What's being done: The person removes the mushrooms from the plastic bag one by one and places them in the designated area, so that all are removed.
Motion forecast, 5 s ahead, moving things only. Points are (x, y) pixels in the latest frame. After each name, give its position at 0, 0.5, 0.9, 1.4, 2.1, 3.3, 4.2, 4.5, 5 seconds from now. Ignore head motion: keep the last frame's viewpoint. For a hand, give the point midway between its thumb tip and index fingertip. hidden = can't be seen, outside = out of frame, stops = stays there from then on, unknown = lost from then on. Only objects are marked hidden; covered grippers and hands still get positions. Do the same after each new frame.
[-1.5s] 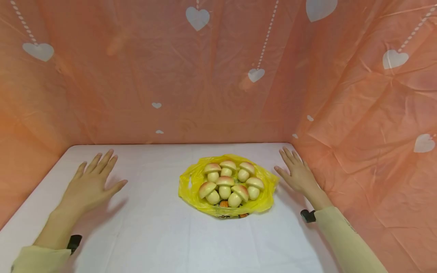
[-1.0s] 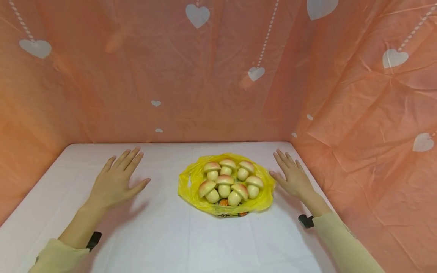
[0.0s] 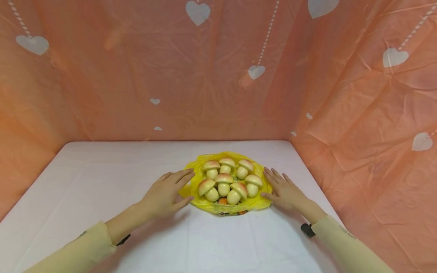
cream mushroom with reddish cap: (208, 190) (208, 190) (211, 191) (210, 189) (208, 188) (190, 171) (148, 163) (134, 162) (119, 164)
left hand: (191, 185) (204, 192) (210, 192) (210, 190) (208, 189) (188, 174) (145, 166) (132, 165) (118, 165)

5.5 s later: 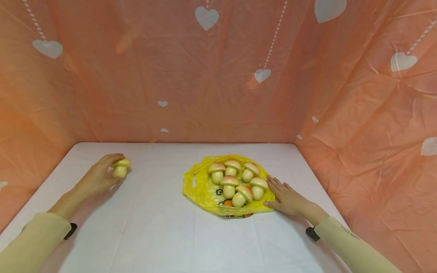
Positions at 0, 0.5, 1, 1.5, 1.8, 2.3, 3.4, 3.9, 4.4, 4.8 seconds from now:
left hand: (120, 168) (119, 168) (118, 169) (120, 168) (122, 165) (141, 158) (218, 178) (237, 192) (241, 199) (242, 199)

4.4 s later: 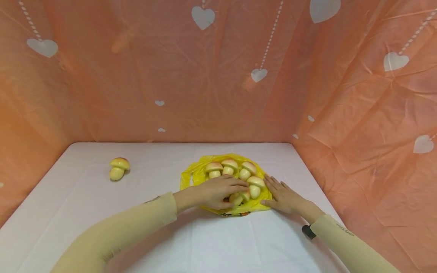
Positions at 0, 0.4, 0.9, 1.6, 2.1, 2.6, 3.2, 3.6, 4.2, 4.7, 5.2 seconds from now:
cream mushroom with reddish cap: (240, 196) (240, 196) (241, 195) (243, 190) (238, 178) (217, 162) (190, 153) (173, 153) (150, 156) (142, 163) (141, 168)
left hand: (238, 198) (239, 198) (240, 196) (242, 192) (235, 179) (214, 165) (186, 156) (168, 155) (147, 159) (140, 165) (139, 168)

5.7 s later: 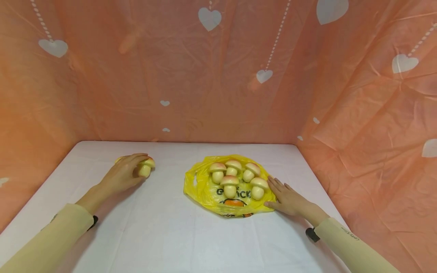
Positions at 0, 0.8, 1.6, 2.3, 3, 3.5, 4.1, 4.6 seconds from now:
left hand: (143, 168) (147, 160) (175, 150) (208, 162) (228, 183) (231, 186) stops

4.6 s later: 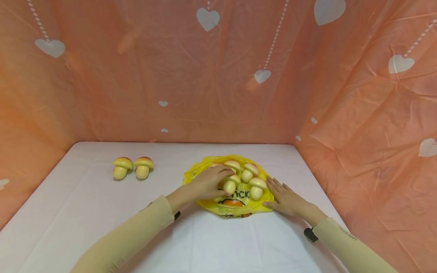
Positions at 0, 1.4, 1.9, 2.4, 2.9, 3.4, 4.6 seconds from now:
cream mushroom with reddish cap: (231, 184) (190, 155) (172, 158) (164, 165) stops
left hand: (230, 185) (187, 157) (168, 159) (162, 166) (162, 169) (161, 169) (175, 155)

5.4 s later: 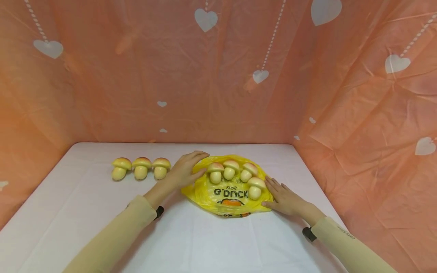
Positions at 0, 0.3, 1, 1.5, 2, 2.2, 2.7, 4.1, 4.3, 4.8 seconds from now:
cream mushroom with reddish cap: (216, 172) (216, 172) (217, 172) (217, 173) (216, 172) (216, 171) (207, 167) (162, 170) (156, 172) (136, 180)
left hand: (206, 163) (213, 167) (216, 173) (216, 172) (215, 172) (214, 171) (205, 168) (158, 174) (152, 176) (134, 183)

